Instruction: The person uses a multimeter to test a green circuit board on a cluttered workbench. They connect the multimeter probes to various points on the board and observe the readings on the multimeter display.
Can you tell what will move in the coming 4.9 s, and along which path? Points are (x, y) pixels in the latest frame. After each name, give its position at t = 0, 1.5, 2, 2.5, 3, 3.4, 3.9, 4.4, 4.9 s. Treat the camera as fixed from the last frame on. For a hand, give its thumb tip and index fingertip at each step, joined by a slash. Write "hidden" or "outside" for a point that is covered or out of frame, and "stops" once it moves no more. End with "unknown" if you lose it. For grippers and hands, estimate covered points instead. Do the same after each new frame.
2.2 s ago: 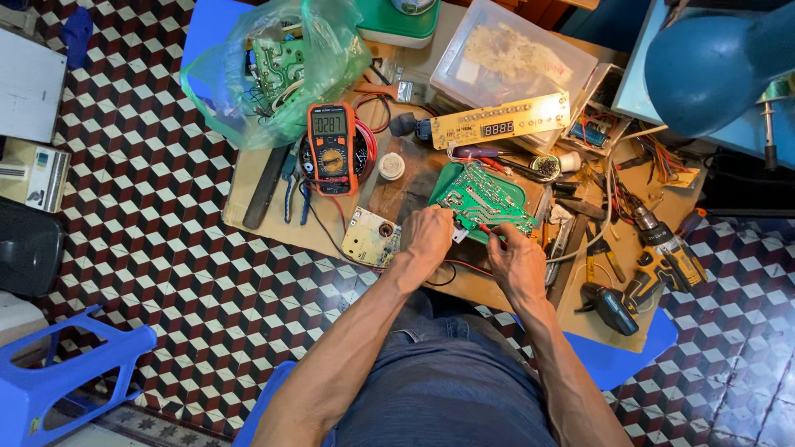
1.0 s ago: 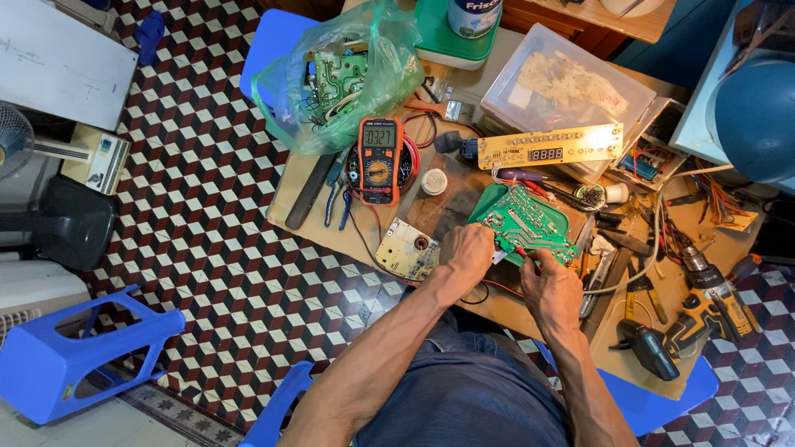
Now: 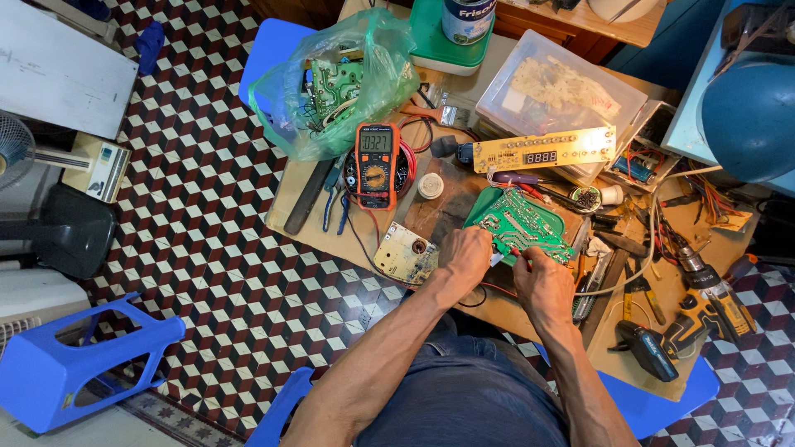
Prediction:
red multimeter probe: (518, 255) (518, 251) (518, 252) (520, 254) (522, 255) (534, 237) (529, 236) (523, 233) (522, 230)
right hand: (520, 258)/(522, 259) (520, 255)/(522, 254) (520, 256)/(522, 254) (523, 256)/(525, 254) (526, 257)/(525, 254) (539, 250)/(540, 237) (538, 245)/(538, 242) (531, 240)/(531, 238) (527, 233)/(530, 233)

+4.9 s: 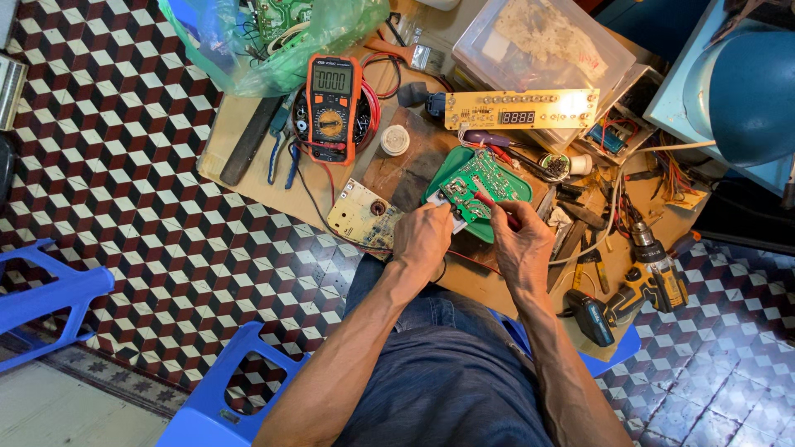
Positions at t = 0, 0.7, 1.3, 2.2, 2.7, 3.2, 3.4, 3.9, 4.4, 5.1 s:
red multimeter probe: (489, 204) (486, 208) (497, 201) (531, 208) (504, 192) (506, 189) (503, 195) (488, 192) stops
left hand: (450, 215)/(443, 218) (450, 215)/(443, 220) (450, 214)/(444, 219) (457, 213)/(454, 222) (459, 213)/(457, 218) (459, 211)/(457, 220) (462, 209)/(457, 218) stops
right hand: (494, 209)/(497, 207) (489, 214)/(493, 214) (506, 209)/(508, 212) (538, 229)/(546, 211) (522, 205)/(518, 198) (525, 198)/(521, 197) (517, 201)/(516, 197) (501, 202)/(501, 198) stops

